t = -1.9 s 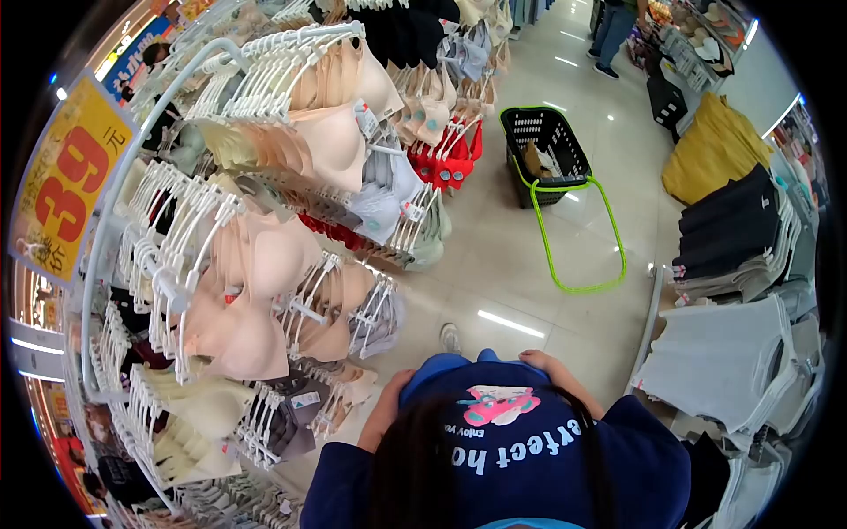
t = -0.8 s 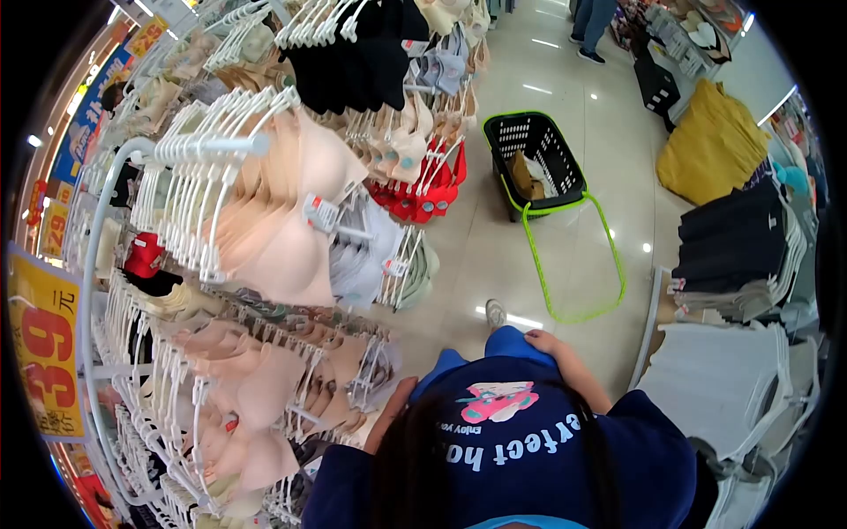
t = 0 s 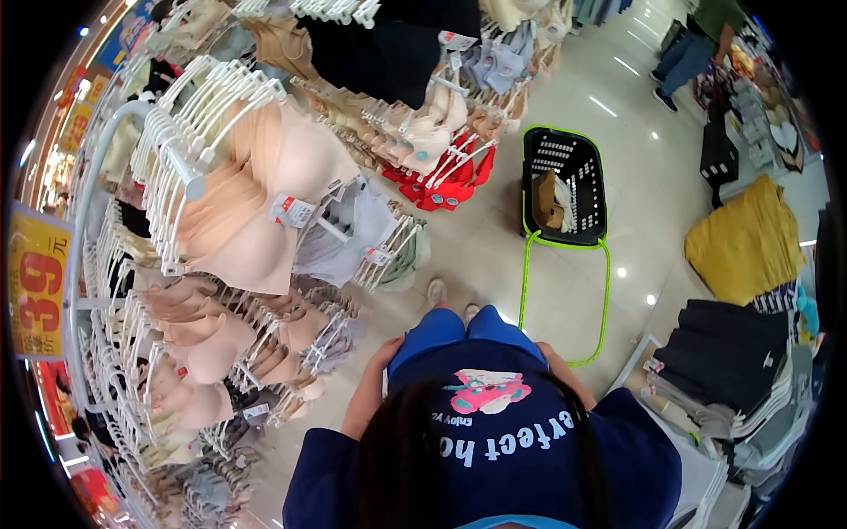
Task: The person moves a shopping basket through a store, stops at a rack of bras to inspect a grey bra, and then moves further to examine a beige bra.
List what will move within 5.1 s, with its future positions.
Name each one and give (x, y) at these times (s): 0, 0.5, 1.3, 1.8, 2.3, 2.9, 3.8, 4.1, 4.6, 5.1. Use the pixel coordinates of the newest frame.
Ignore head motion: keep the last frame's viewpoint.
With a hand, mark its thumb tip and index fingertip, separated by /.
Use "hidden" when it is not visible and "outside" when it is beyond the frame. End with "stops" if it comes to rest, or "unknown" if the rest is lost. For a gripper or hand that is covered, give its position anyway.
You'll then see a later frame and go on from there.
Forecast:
left hand: (403, 337)/(405, 338) (400, 254)/(388, 235) (381, 221)/(374, 213) (398, 216)/(387, 214) (400, 208)/(388, 209) (392, 231)/(379, 224) (428, 268)/(408, 269) (409, 286)/(402, 288) (387, 320)/(387, 320) (435, 335)/(431, 335)
right hand: (530, 342)/(530, 343) (523, 295)/(525, 294) (390, 198)/(386, 186) (380, 192)/(386, 199) (373, 182)/(376, 191) (377, 187)/(378, 194) (495, 189)/(500, 189) (520, 233)/(522, 233) (518, 358)/(520, 360) (574, 348)/(583, 339)

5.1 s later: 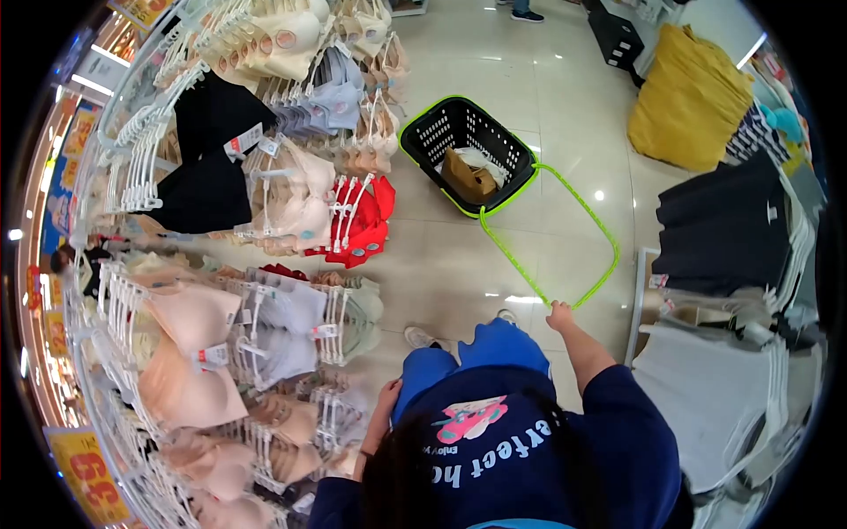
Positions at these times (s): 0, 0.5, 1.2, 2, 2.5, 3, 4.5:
black shopping basket with green handle: (471, 159) (471, 159) (471, 168) (463, 220) (453, 247) (444, 297) (441, 293)
left hand: (401, 380)/(401, 380) (454, 410)/(452, 412) (467, 423)/(461, 423) (459, 389)/(455, 385) (446, 414)/(443, 412) (440, 471)/(426, 461) (414, 465)/(402, 459)
right hand: (547, 320)/(553, 306) (582, 312)/(572, 292) (556, 342)/(556, 336) (470, 395)/(468, 383) (493, 420)/(500, 407) (477, 456)/(480, 450) (438, 457)/(458, 454)

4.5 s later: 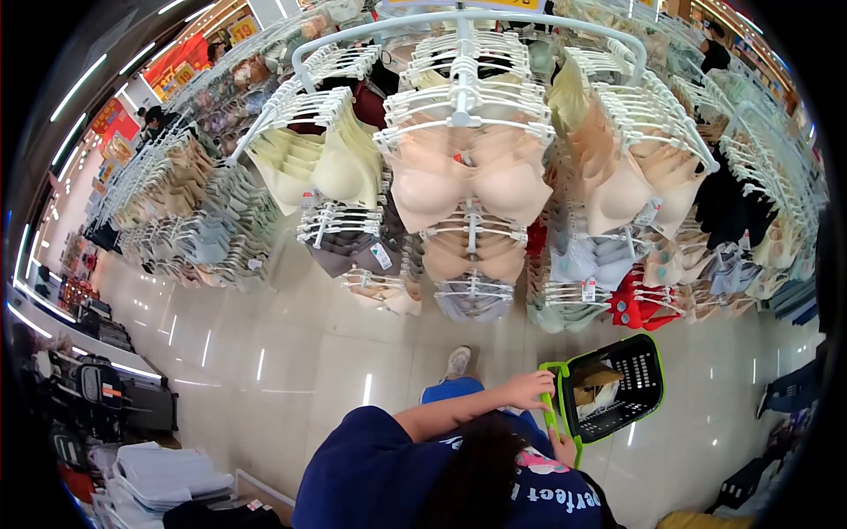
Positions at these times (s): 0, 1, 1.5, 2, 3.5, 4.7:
black shopping basket with green handle: (609, 389) (571, 358) (559, 361) (570, 372) (653, 400) (716, 371)
left hand: (546, 409)/(550, 396) (493, 347)/(501, 338) (488, 344)/(496, 334) (491, 360)/(500, 350) (543, 434)/(538, 417) (669, 397)/(662, 388)
right hand: (552, 429)/(550, 446) (499, 376)/(496, 398) (497, 382)/(494, 405) (492, 391)/(481, 409) (539, 457)/(542, 457) (658, 426)/(655, 429)

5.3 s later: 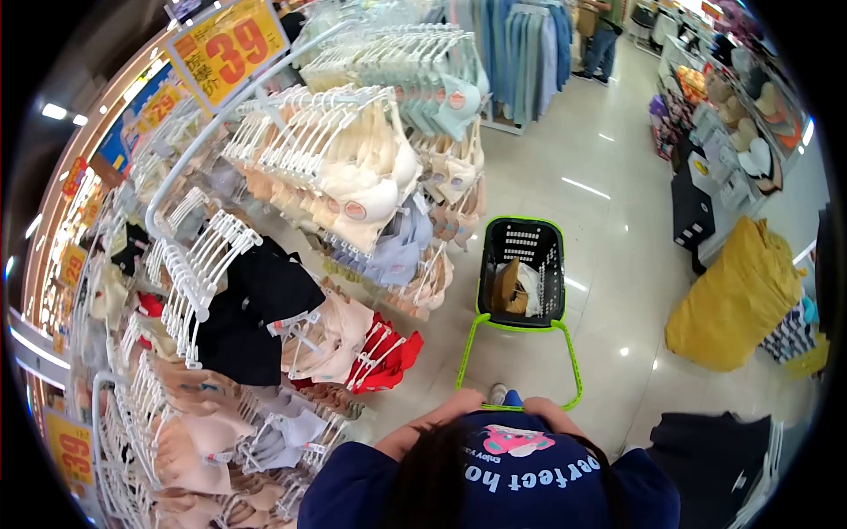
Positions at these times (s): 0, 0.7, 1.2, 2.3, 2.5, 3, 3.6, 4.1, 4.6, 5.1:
black shopping basket with green handle: (520, 275) (510, 236) (498, 212) (525, 189) (529, 193) (544, 213) (541, 267) (529, 326) (487, 350) (463, 353)
left hand: (491, 412)/(482, 405) (498, 356)/(494, 353) (490, 314)/(485, 313) (518, 268)/(501, 266) (525, 271)/(509, 267) (548, 279)/(534, 272) (481, 440)/(481, 443) (522, 497)/(527, 497) (503, 513)/(511, 513) outside
right hand: (521, 414)/(521, 411) (536, 361)/(543, 360) (523, 327)/(531, 326) (541, 282)/(549, 280) (548, 287)/(558, 284) (573, 293)/(581, 289) (557, 326)/(569, 322) (531, 381)/(543, 375) (475, 411)/(481, 408) (472, 411)/(476, 408)

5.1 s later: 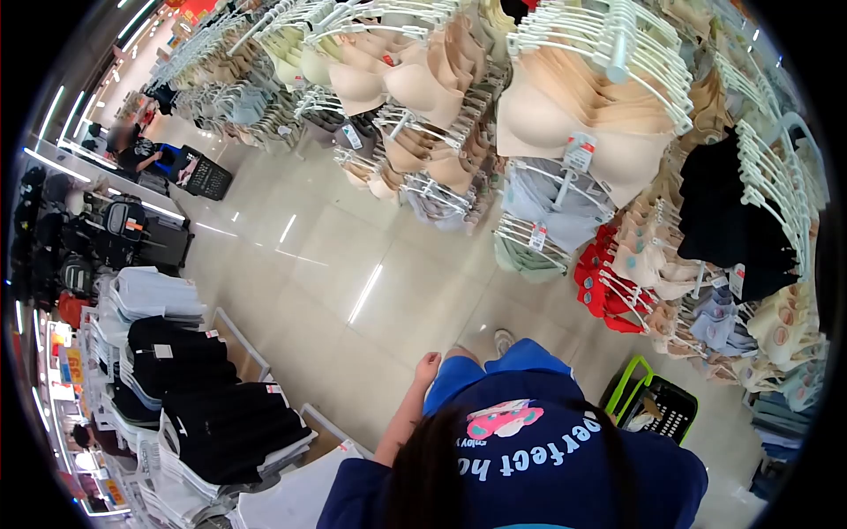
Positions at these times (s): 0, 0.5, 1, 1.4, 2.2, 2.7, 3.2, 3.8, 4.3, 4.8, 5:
black shopping basket with green handle: (651, 407) (610, 398) (566, 380) (538, 364) (526, 315) (502, 299) (438, 270) (390, 251) (424, 282) (445, 308) (443, 308)
left hand: (439, 356)/(438, 357) (373, 321)/(374, 326) (354, 309)/(354, 317) (357, 311)/(358, 316) (347, 258)/(348, 263) (329, 224)/(330, 228) (314, 224)/(319, 220) (316, 211)/(329, 190) (350, 238)/(356, 239) (360, 265)/(364, 265) (360, 270)/(365, 265)
right hand: (593, 413)/(596, 417) (546, 405)/(548, 411) (467, 392)/(469, 398) (404, 302)/(410, 307) (419, 281)/(427, 289) (391, 281)/(396, 291) (360, 259)/(359, 272) (317, 239)/(331, 250) (327, 264)/(332, 280) (339, 292)/(345, 307) (342, 293)/(349, 308)

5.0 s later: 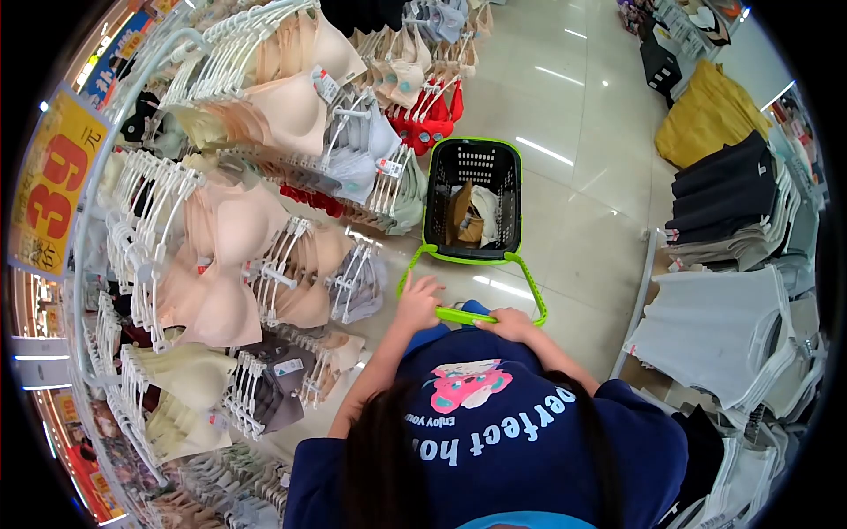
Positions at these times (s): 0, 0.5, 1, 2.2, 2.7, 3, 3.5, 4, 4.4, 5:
black shopping basket with green handle: (472, 202) (468, 190) (461, 167) (520, 83) (525, 64) (522, 44) (519, 20) (526, 10) outside outside
left hand: (446, 307)/(439, 302) (434, 295)/(425, 294) (422, 284)/(415, 282) (485, 170)/(481, 170) (500, 149)/(496, 148) (507, 116)/(502, 116) (501, 75)/(496, 76) (513, 56)/(508, 56) (540, 38)/(536, 39) (549, 16)/(546, 17)
right hand: (477, 324)/(491, 324) (464, 311)/(480, 314) (451, 294)/(470, 296) (518, 174)/(529, 184) (534, 149)/(544, 160) (538, 117)/(548, 126) (529, 75)/(540, 82) (542, 58)/(547, 66) (565, 39)/(572, 47) (574, 16)/(580, 24)

